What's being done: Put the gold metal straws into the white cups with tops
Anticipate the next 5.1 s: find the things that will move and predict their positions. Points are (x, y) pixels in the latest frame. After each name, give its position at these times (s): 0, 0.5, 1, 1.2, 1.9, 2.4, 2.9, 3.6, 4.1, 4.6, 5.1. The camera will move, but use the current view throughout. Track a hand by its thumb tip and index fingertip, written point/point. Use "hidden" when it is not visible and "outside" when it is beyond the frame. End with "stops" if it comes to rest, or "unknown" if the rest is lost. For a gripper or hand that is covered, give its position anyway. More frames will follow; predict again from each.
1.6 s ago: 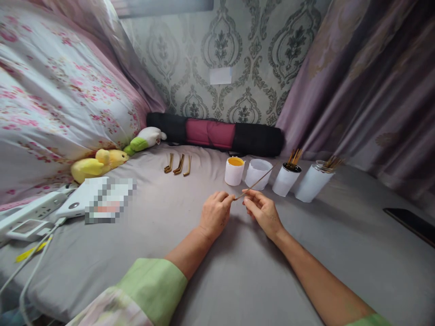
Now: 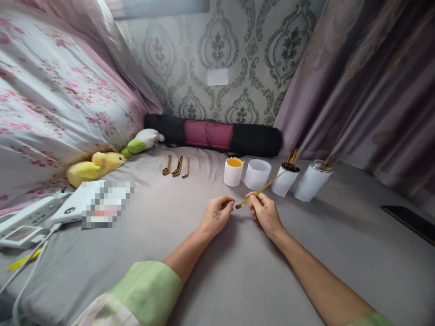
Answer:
gold metal straw: (260, 190) (258, 193) (256, 195) (257, 193) (255, 196) (258, 197) (259, 197) (261, 197) (300, 179) (327, 153) (321, 148)
left hand: (234, 202)/(237, 204) (236, 202)/(239, 204) (242, 207)/(244, 210) (243, 210)/(245, 212) (242, 211)/(242, 212) (242, 210)/(241, 212) (241, 210)/(240, 210) (237, 205)/(238, 207) (229, 199)/(231, 200) stops
right hand: (251, 195)/(247, 197) (251, 196)/(247, 198) (252, 197)/(247, 200) (252, 198)/(247, 200) (264, 188)/(257, 191) (282, 180)/(276, 183) (288, 180)/(283, 184) (292, 181)/(289, 186) (340, 158)/(335, 165) (380, 122)/(366, 133) (361, 122)/(349, 130)

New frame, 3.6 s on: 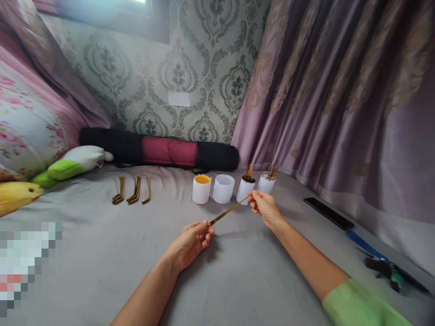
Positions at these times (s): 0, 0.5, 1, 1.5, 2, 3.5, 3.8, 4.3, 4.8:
gold metal straw: (230, 209) (256, 188) (270, 166) (265, 163) (265, 165) (252, 173) stops
left hand: (210, 222)/(211, 224) (201, 217)/(204, 217) stops
right hand: (252, 190)/(250, 195) (277, 170)/(275, 175) (293, 146)/(287, 153) (284, 146)/(279, 150) (280, 145)/(275, 149) (251, 162)/(248, 166) (248, 164)/(246, 169) (246, 164)/(243, 167) (246, 164)/(243, 163)

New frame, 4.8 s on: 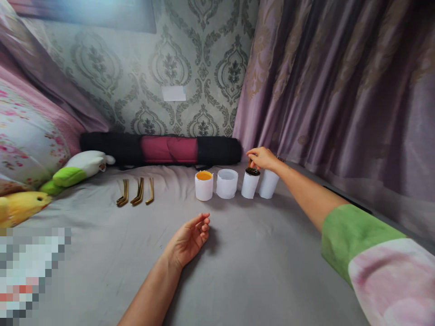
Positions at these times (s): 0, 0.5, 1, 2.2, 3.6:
right hand: (249, 156)/(245, 155) (257, 149)/(255, 151) (258, 157)/(257, 157) (269, 145)/(264, 154) (226, 199)/(224, 209)

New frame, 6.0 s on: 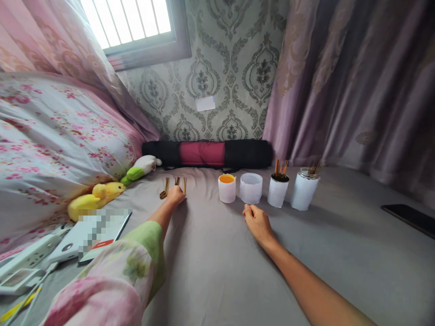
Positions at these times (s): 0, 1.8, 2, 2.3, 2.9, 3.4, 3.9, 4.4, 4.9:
gold metal straw: hidden hidden (187, 186) (190, 188) (197, 194) (205, 198) (206, 198) (208, 190) (213, 185)
left hand: (184, 195)/(184, 196) (183, 192)/(184, 193) (191, 189)/(190, 189) (194, 193)/(196, 191) (205, 200)/(205, 197) (216, 203)/(218, 201) (222, 209)/(226, 208) (222, 213)/(225, 204) (224, 215)/(229, 206)

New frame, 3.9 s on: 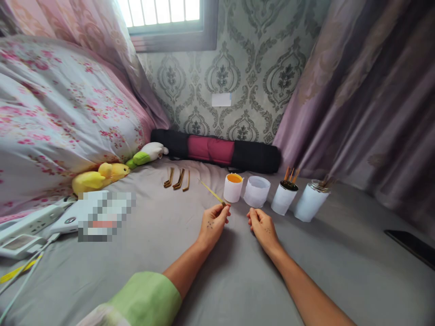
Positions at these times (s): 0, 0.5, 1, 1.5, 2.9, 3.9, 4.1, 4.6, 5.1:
gold metal straw: (214, 194) (217, 186) (223, 182) (233, 183) (255, 200) (259, 206) stops
left hand: (230, 207)/(232, 207) (229, 211)/(231, 203) (231, 214)/(236, 205) (231, 216)/(238, 211) (232, 222)/(237, 218) (232, 222)/(235, 222) (231, 220)/(235, 220) (233, 215)/(235, 218) (236, 214)/(238, 219)
right hand: (251, 209)/(247, 218) (250, 209)/(247, 217) (251, 210)/(247, 217) (252, 209)/(247, 214) (247, 213)/(245, 207) (248, 210)/(244, 211) stops

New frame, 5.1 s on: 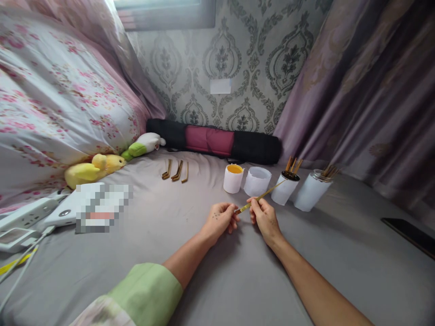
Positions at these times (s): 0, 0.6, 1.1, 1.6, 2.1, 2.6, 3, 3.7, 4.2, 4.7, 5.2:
gold metal straw: (260, 197) (261, 197) (260, 197) (258, 202) (259, 202) (259, 203) (257, 204) (255, 205) (255, 204) (258, 202) (291, 195)
left hand: (237, 204)/(240, 209) (241, 211)/(243, 214) (242, 215)/(244, 215) (242, 215)/(242, 216) (241, 215)/(241, 216) (239, 214)/(240, 215) (238, 213)/(239, 213) (235, 211)/(237, 211) (234, 211)/(236, 211) (235, 210)/(237, 212) (230, 208)/(233, 206)
right hand: (253, 199)/(249, 202) (253, 201)/(248, 204) (253, 202)/(248, 205) (260, 197)/(255, 202) (267, 196)/(260, 201) (271, 195)/(264, 199) (276, 195)/(270, 197) (283, 195)/(278, 198) (282, 193)/(279, 196) (289, 191)/(286, 195) (327, 184)/(324, 188)

